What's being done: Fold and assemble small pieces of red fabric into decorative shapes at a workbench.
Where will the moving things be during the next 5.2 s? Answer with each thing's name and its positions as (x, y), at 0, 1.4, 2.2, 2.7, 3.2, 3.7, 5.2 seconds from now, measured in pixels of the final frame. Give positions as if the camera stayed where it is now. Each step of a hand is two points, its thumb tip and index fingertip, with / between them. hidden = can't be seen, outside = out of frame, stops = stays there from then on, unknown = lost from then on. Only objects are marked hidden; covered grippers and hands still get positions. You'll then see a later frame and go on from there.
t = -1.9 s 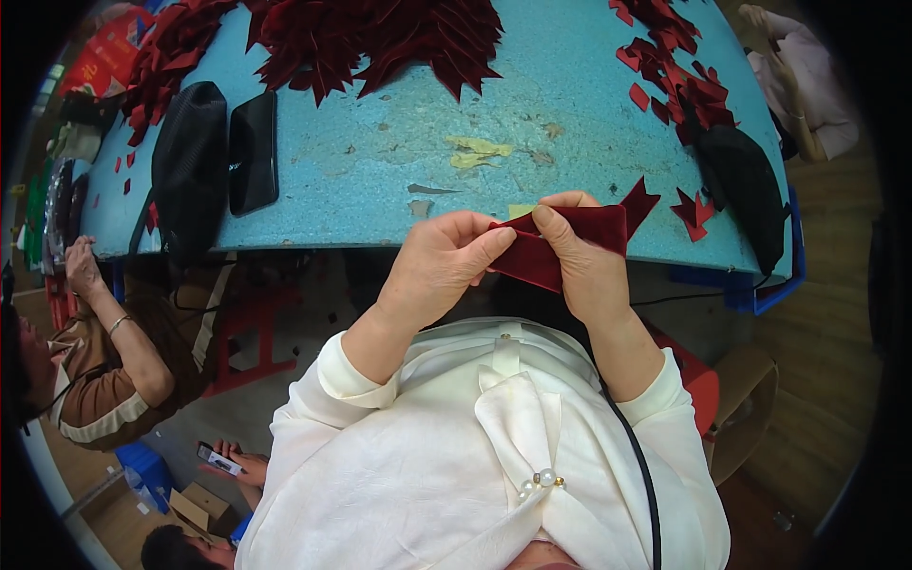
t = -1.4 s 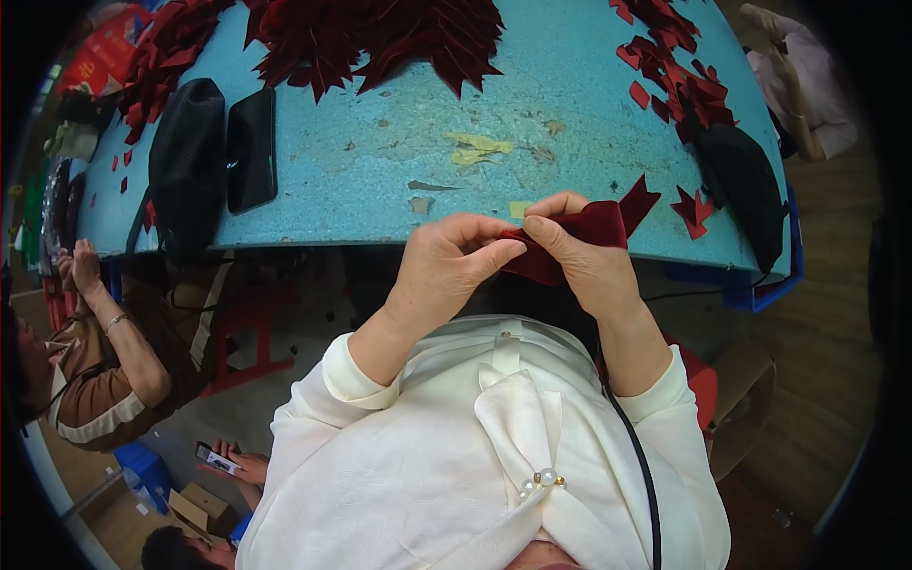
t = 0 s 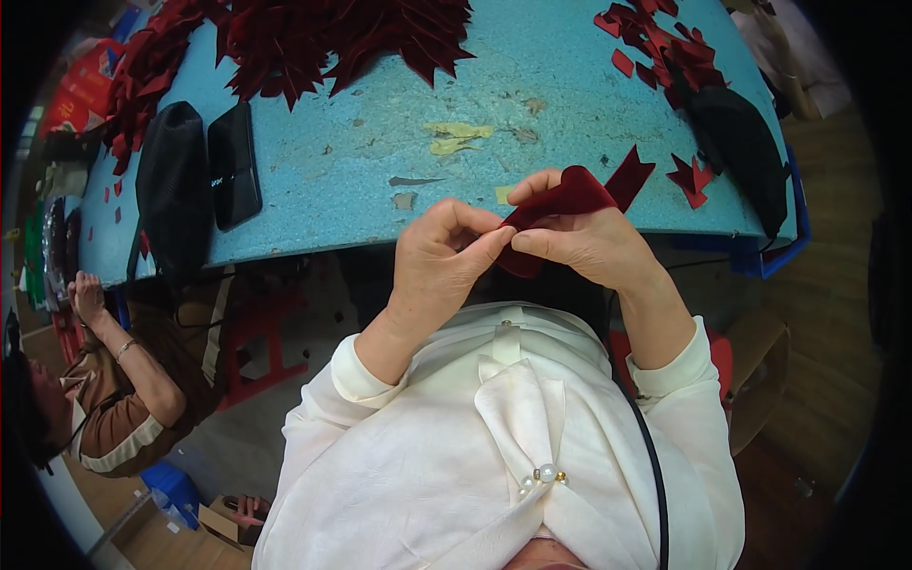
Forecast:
dark red velvet ribbon: (553, 204) (538, 206) (551, 189) (496, 205) (477, 220) stops
left hand: (501, 236)/(495, 226) (512, 247)/(512, 242) (512, 239)/(507, 237) (484, 227)/(482, 228) (452, 241)/(452, 241) (462, 247)/(457, 240) (470, 247)/(466, 241)
right hand: (519, 241)/(517, 203) (543, 180)/(535, 191) (566, 152)/(556, 133) (539, 186)/(523, 150) (512, 178)/(496, 186) (522, 198)/(511, 206) (497, 212)/(507, 192)

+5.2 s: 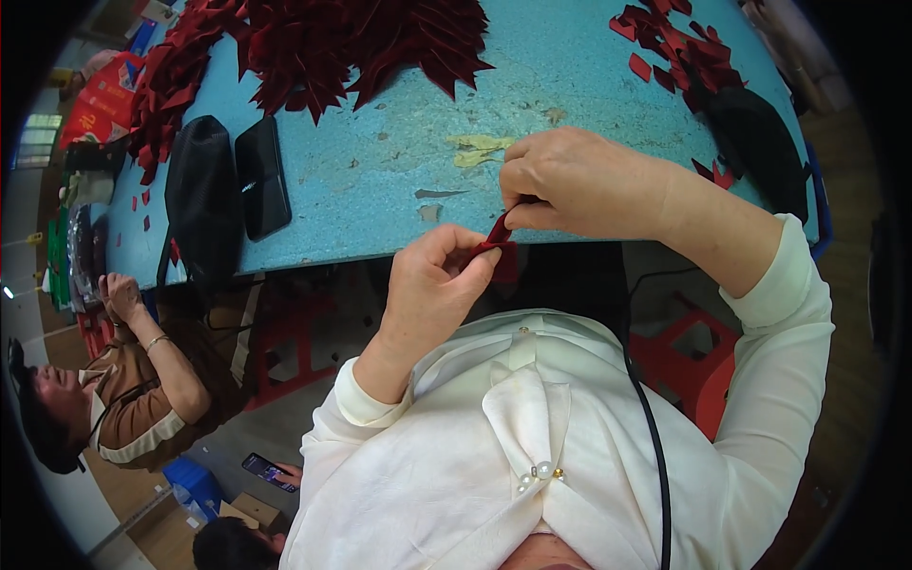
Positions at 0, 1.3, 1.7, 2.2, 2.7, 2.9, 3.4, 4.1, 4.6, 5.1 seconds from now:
dark red velvet ribbon: (499, 232) (494, 205) (493, 198) (464, 191) (422, 243) (461, 244) (489, 191) (472, 139) (499, 164) (519, 199)
left hand: (494, 258)/(490, 251) (480, 207)/(493, 196) (470, 204)/(487, 195) (430, 189)/(443, 179) (373, 196)/(401, 189) (424, 203)/(441, 196) (466, 168)/(469, 149) (438, 108)/(450, 100) (456, 147)/(476, 148) (463, 181)/(481, 179)
right hand: (519, 223)/(529, 203) (521, 233)/(511, 220) (515, 248)/(499, 215) (482, 276)/(469, 242) (543, 180)/(527, 160) (531, 189)/(510, 163) (517, 226)/(528, 190) (479, 216)/(471, 194) (501, 199)/(494, 180) (542, 177)/(531, 175)

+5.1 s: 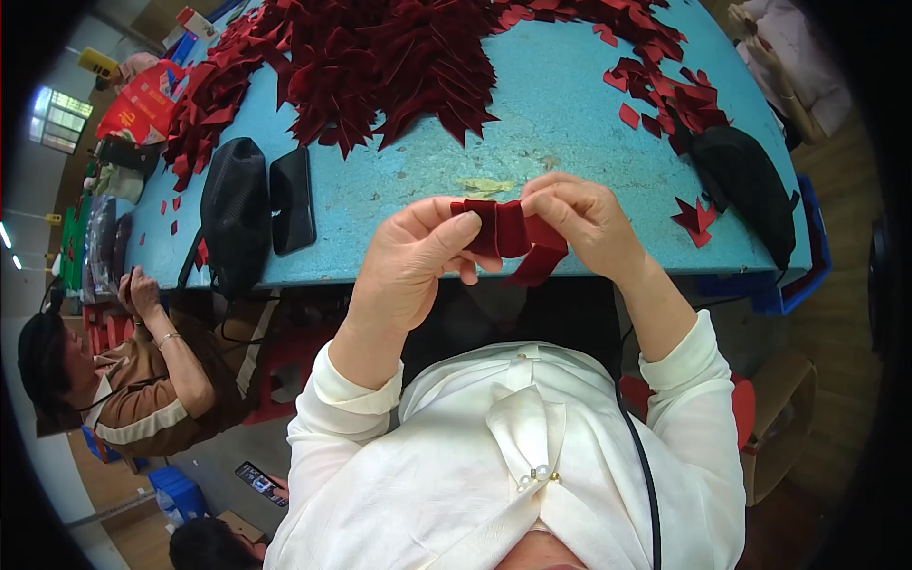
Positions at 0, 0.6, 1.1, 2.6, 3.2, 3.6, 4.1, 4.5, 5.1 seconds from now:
dark red velvet ribbon: (510, 231) (521, 285) (523, 301) (491, 263) (506, 268) (524, 260) (535, 248) (527, 246) (525, 250)
left hand: (463, 212)/(479, 213) (494, 309)/(505, 296) (506, 348)/(521, 331) (476, 251)/(476, 235) (486, 258)/(491, 235) (507, 257)/(509, 240) (511, 251)/(522, 234) (504, 252)/(508, 237) (508, 255)/(512, 240)
right hand: (533, 214)/(523, 213) (541, 234)/(528, 226) (526, 284)/(529, 267) (494, 337)/(488, 315) (538, 256)/(527, 219) (540, 266)/(523, 238) (548, 247)/(534, 222) (533, 248)/(522, 222) (523, 254)/(519, 229)

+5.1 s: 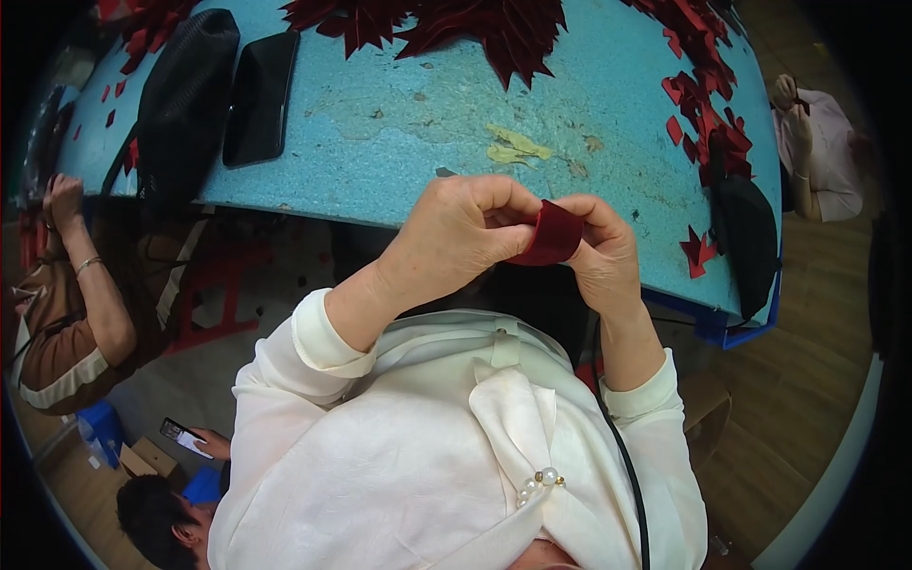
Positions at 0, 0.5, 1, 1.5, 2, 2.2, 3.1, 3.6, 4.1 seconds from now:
dark red velvet ribbon: (553, 235) (557, 233) (574, 240) (561, 243) (565, 251) (567, 257) (571, 227) (557, 223) (552, 216)
left hand: (534, 235)/(541, 218) (527, 229)/(542, 212) (549, 230)/(555, 220) (540, 229)/(542, 222) (550, 232)/(545, 224) (556, 231)/(549, 227) (546, 270)/(537, 249) (520, 214)/(537, 207) (508, 216)/(522, 219)
right hand: (550, 239)/(547, 207) (547, 239)/(544, 204) (555, 238)/(565, 218) (545, 244)/(548, 202) (543, 248)/(545, 224) (547, 254)/(549, 230) (571, 211)/(575, 194) (555, 230)/(558, 208) (549, 234)/(547, 210)

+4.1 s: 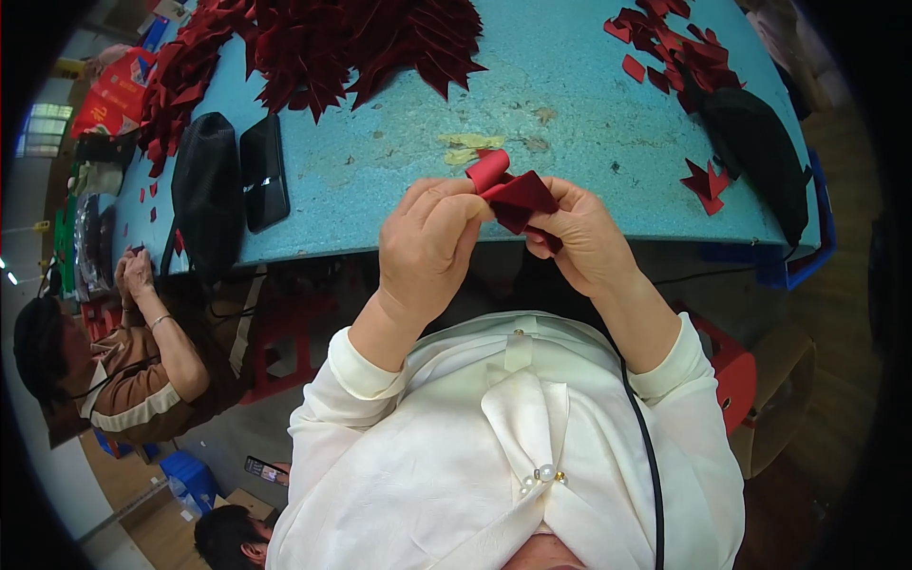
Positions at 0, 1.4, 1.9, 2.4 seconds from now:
dark red velvet ribbon: (516, 197) (492, 193) (492, 193) (488, 183)
right hand: (525, 214)/(516, 193) (496, 207)/(499, 182) (488, 205)/(495, 180) (486, 198)/(491, 176)

